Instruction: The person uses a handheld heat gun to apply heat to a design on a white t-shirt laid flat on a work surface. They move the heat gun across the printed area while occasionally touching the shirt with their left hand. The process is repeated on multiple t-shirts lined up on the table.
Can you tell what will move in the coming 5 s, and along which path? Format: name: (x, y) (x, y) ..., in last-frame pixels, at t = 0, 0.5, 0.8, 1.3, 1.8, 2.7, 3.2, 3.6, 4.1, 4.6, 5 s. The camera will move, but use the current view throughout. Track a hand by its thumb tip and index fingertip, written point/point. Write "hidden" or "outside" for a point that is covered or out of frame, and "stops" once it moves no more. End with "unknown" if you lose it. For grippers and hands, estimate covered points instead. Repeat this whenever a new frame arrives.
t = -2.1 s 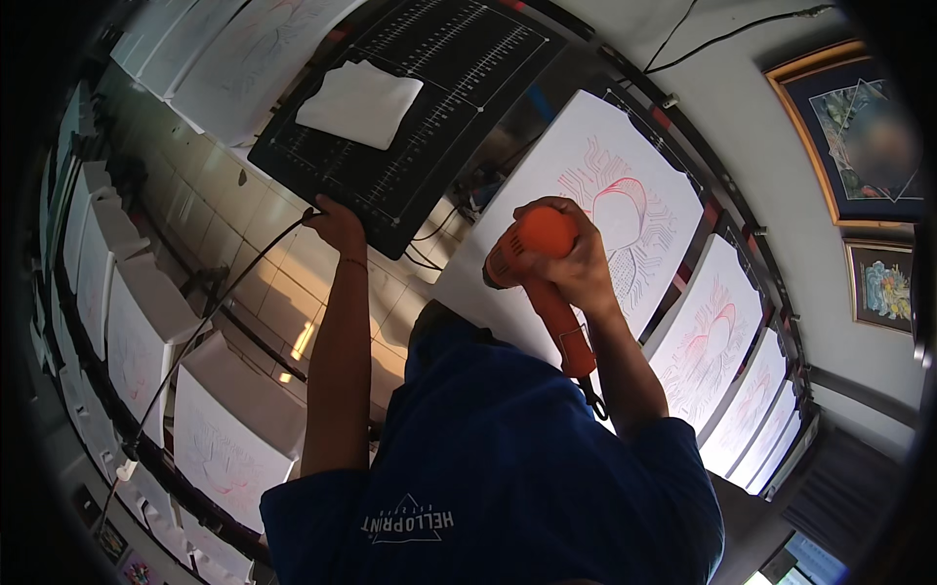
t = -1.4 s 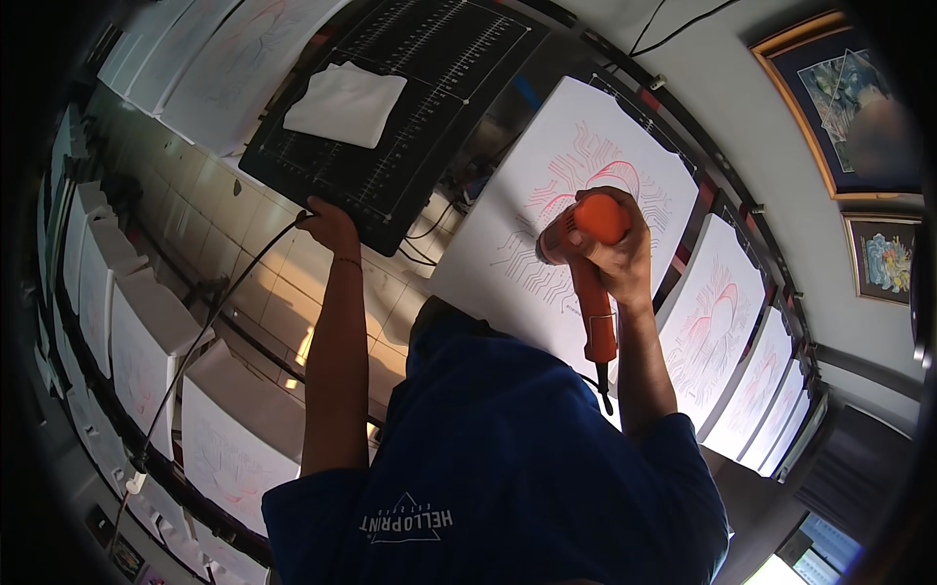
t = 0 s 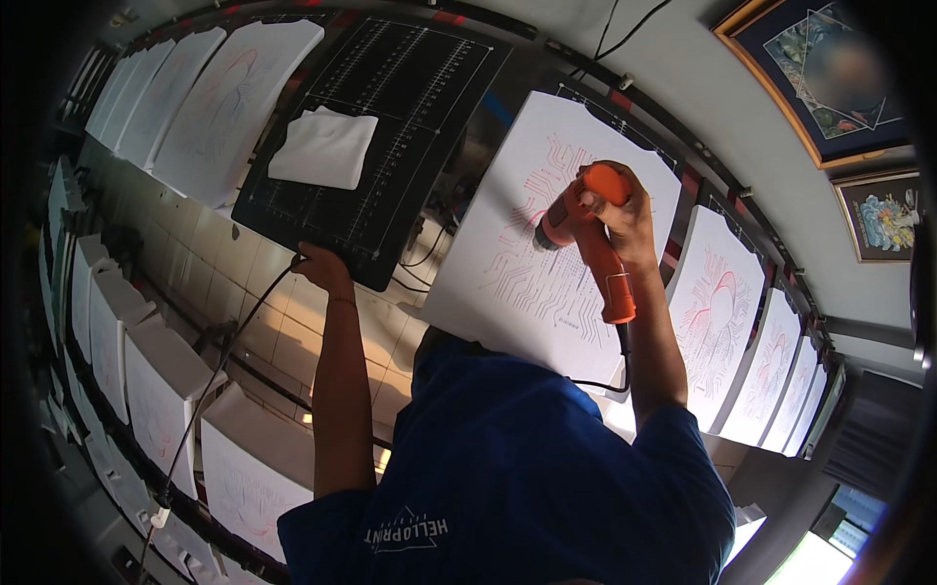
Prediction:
orange heat gun with black cord: (587, 216) (604, 251) (624, 223) (579, 297) (598, 298) (624, 238) (603, 307) (636, 245) (637, 267) (650, 246) (663, 250)
right hand: (581, 193)/(597, 167) (592, 242)/(614, 200) (616, 213)/(639, 184) (562, 300)/(576, 252) (587, 296)/(600, 253) (617, 221)/(633, 198) (593, 301)/(605, 266) (628, 228)/(650, 214) (629, 254)/(651, 235) (648, 228)/(664, 211) (658, 236)/(665, 209)

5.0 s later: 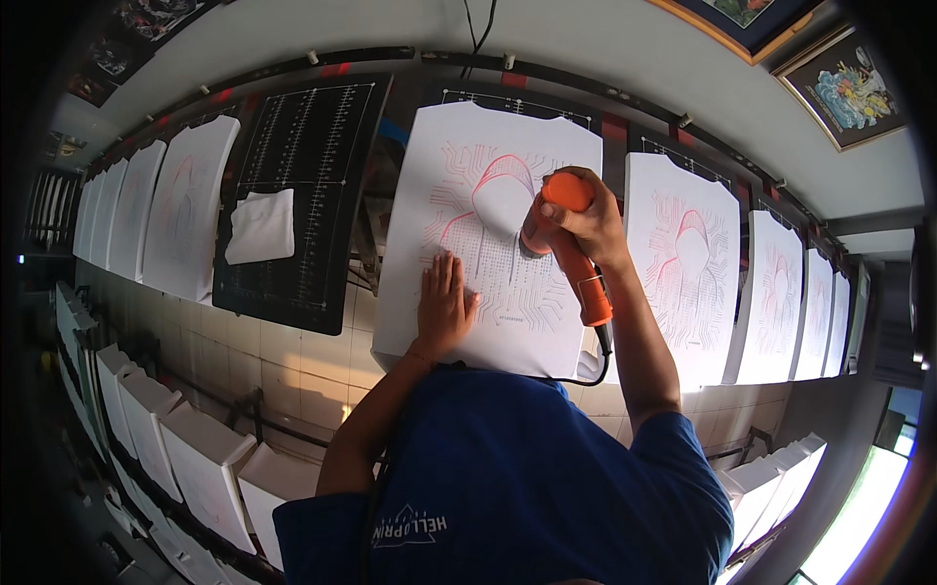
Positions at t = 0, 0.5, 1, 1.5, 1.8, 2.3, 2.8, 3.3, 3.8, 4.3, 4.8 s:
orange heat gun with black cord: (562, 221) (576, 209) (589, 197) (591, 203) (590, 163) (584, 155) (680, 260) (761, 330) (780, 231) (759, 213) (760, 216)
left hand: (476, 297)/(457, 259) (477, 299)/(455, 260) (475, 212)/(458, 175) (478, 193)/(467, 159) (480, 261)/(473, 222) (470, 314)/(467, 278) (627, 346)/(628, 326) (721, 396)/(717, 380) (615, 250)/(614, 241) (590, 251)/(588, 241) (592, 250)/(586, 244)
right hand: (541, 211)/(559, 177) (556, 201)/(568, 170) (572, 183)/(590, 159) (572, 189)/(591, 163) (577, 150)/(605, 130) (565, 135)/(597, 121) (663, 257)/(684, 219) (752, 339)/(765, 298) (793, 214)/(790, 205) (762, 195)/(763, 186) (760, 200)/(764, 187)

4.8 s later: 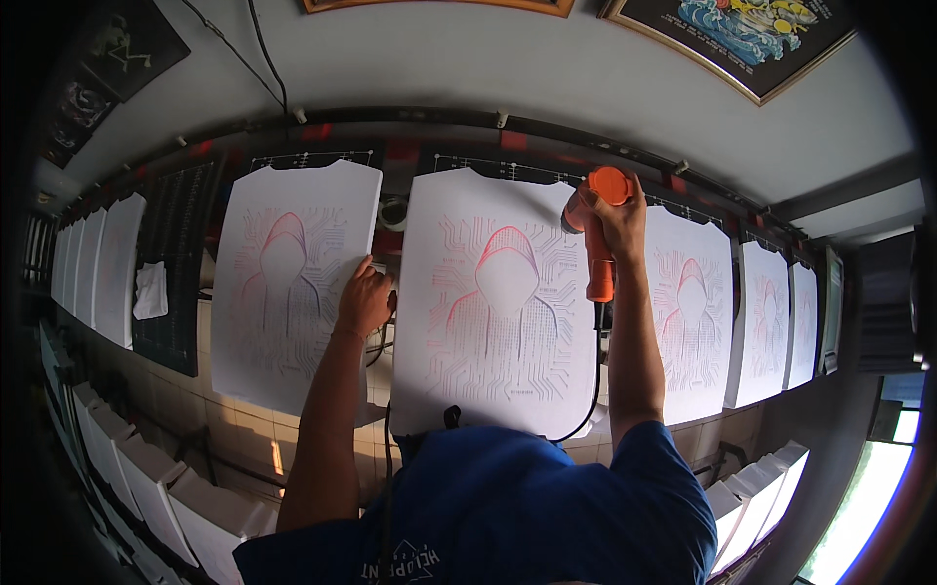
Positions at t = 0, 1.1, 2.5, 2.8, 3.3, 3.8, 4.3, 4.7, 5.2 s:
orange heat gun with black cord: (597, 215) (590, 242) (556, 226) (565, 212) (558, 208) (543, 218) (523, 214) (510, 231) (509, 228)
left hand: (392, 291)/(386, 286) (387, 294)/(384, 291) (388, 296)/(383, 293) (388, 297)/(385, 293) (392, 297)/(388, 295) (379, 296)/(370, 269) (273, 338)/(246, 331) (276, 344)/(249, 336) (322, 345)/(295, 324)
right hand: (585, 191)/(606, 173) (576, 229)/(594, 199) (546, 212)/(560, 184) (550, 191)/(574, 167) (544, 183)/(569, 164) (529, 198)/(550, 174) (506, 196)/(529, 167) (490, 221)/(513, 188) (487, 218)/(512, 185)

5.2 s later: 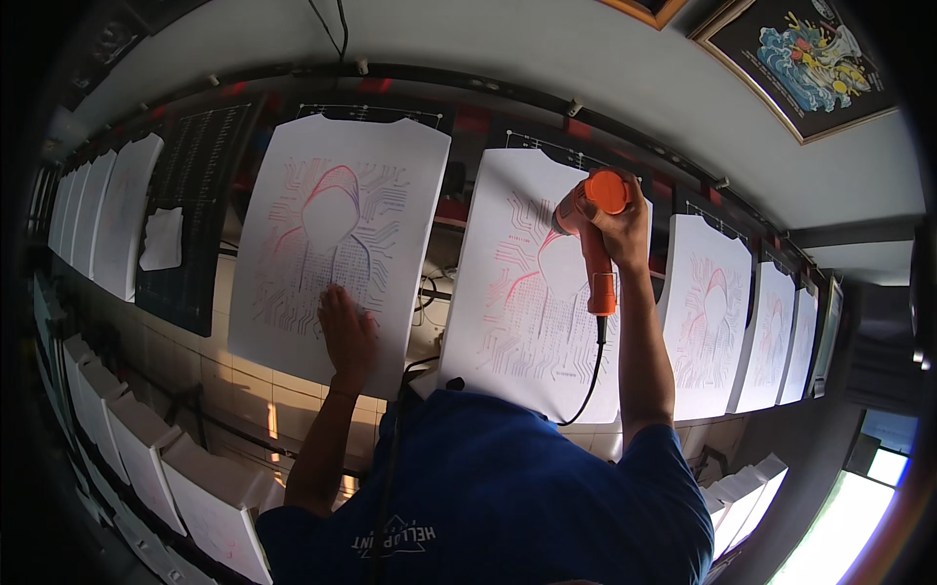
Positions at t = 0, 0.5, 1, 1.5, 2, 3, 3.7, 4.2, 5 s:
orange heat gun with black cord: (594, 218) (597, 188) (582, 186) (574, 212) (570, 209) (552, 175) (554, 209) (557, 225) (570, 246)
left hand: (360, 311)/(332, 287) (366, 213)/(344, 188) (403, 279)/(388, 241) (281, 310)/(255, 296) (349, 295)/(322, 268) (392, 243)/(374, 209) (417, 308)/(402, 270) (276, 317)/(251, 306) (325, 325)/(294, 315)
right hand: (579, 205)/(598, 176) (585, 166)/(607, 145) (571, 169)/(589, 146) (560, 196)/(573, 168) (554, 202)/(568, 168) (535, 158)/(553, 131) (542, 194)/(556, 168) (538, 211)/(556, 180) (552, 238)/(568, 198)

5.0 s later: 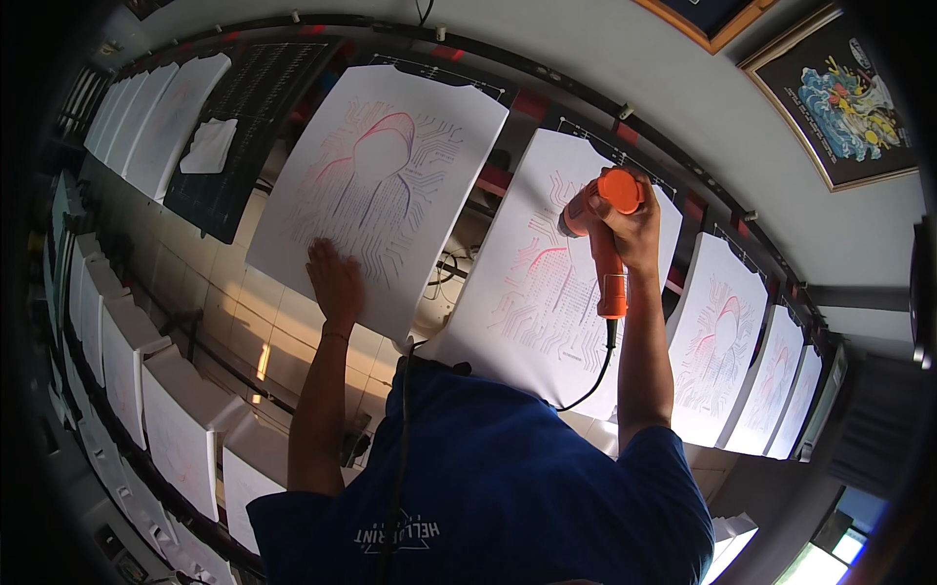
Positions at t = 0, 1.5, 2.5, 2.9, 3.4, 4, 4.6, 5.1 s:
orange heat gun with black cord: (603, 216) (595, 247) (590, 274) (573, 259) (585, 296) (552, 280) (521, 329) (565, 319)
left hand: (348, 258)/(321, 241) (329, 253)/(299, 255) (329, 253)/(298, 255) unknown
right hand: (589, 202)/(608, 175) (582, 234)/(600, 202) (578, 264)/(595, 226) (557, 254)/(576, 212) (573, 292)/(589, 249) (530, 276)/(553, 229) (498, 339)/(511, 282) (542, 321)/(567, 271)

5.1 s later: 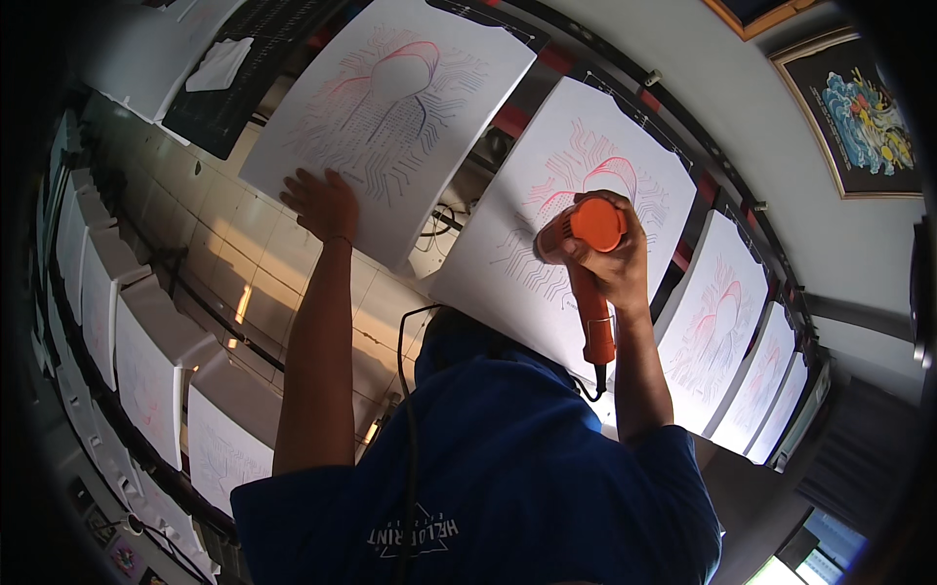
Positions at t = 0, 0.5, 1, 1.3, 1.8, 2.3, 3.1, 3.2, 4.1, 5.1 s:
orange heat gun with black cord: (584, 250) (588, 283) (609, 287) (617, 285) (643, 217) (651, 263) (673, 245) (679, 239) (692, 234) (709, 187)
left hand: (329, 172)/(296, 173) (329, 171)/(296, 172) (334, 172)/(304, 168) (417, 206)/(390, 180) (525, 245)/(523, 202) (536, 261)/(546, 220) (548, 244)/(562, 208) (534, 270)/(553, 235) (557, 231)/(574, 198) (538, 234)/(557, 202)
right hand: (560, 247)/(589, 201) (570, 286)/(589, 236) (597, 280)/(613, 239) (602, 282)/(621, 241) (632, 202)/(654, 181) (642, 254)/(657, 229) (668, 229)/(685, 217) (673, 221)/(693, 213) (691, 215)/(707, 210) (709, 160)/(728, 165)

